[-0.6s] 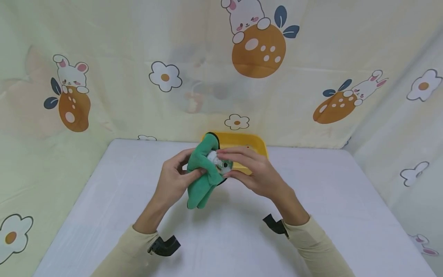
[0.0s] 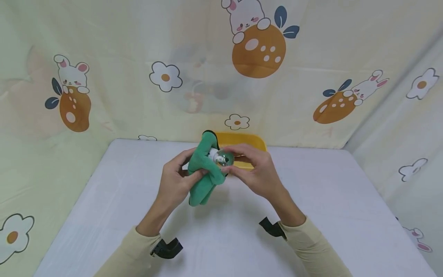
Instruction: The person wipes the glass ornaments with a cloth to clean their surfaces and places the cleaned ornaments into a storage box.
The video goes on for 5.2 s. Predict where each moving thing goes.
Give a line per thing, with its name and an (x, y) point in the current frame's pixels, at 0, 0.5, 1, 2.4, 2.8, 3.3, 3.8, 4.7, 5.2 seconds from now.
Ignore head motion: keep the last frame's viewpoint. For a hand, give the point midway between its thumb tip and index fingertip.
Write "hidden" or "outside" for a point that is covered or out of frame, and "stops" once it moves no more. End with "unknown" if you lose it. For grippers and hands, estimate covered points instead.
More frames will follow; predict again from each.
green cloth with black trim: (205, 169) (204, 167) (204, 169) (206, 171) (206, 170) (206, 170) (208, 172) (201, 176) (188, 176)
left hand: (213, 160) (212, 156) (211, 156) (214, 161) (213, 158) (212, 157) (216, 159) (208, 164) (195, 165)
right hand: (231, 161) (231, 157) (229, 162) (232, 158) (231, 161) (229, 164) (231, 161) (235, 153) (236, 149)

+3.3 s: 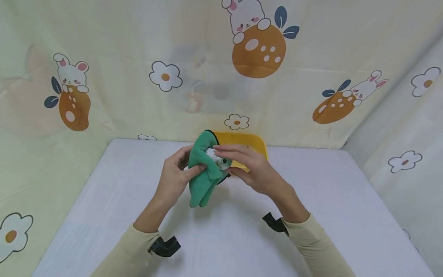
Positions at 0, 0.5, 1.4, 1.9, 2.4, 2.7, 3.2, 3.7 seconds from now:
green cloth with black trim: (206, 170) (208, 172) (201, 175) (188, 176) (175, 178) (165, 179) (146, 183) (143, 183)
small glass ornament: (219, 158) (223, 158) (225, 155) stops
left hand: (212, 156) (216, 159) (208, 164) (194, 165) (181, 168) (172, 169) (156, 173) (155, 173)
right hand: (229, 164) (231, 160) (235, 152) (235, 149) (233, 148) stops

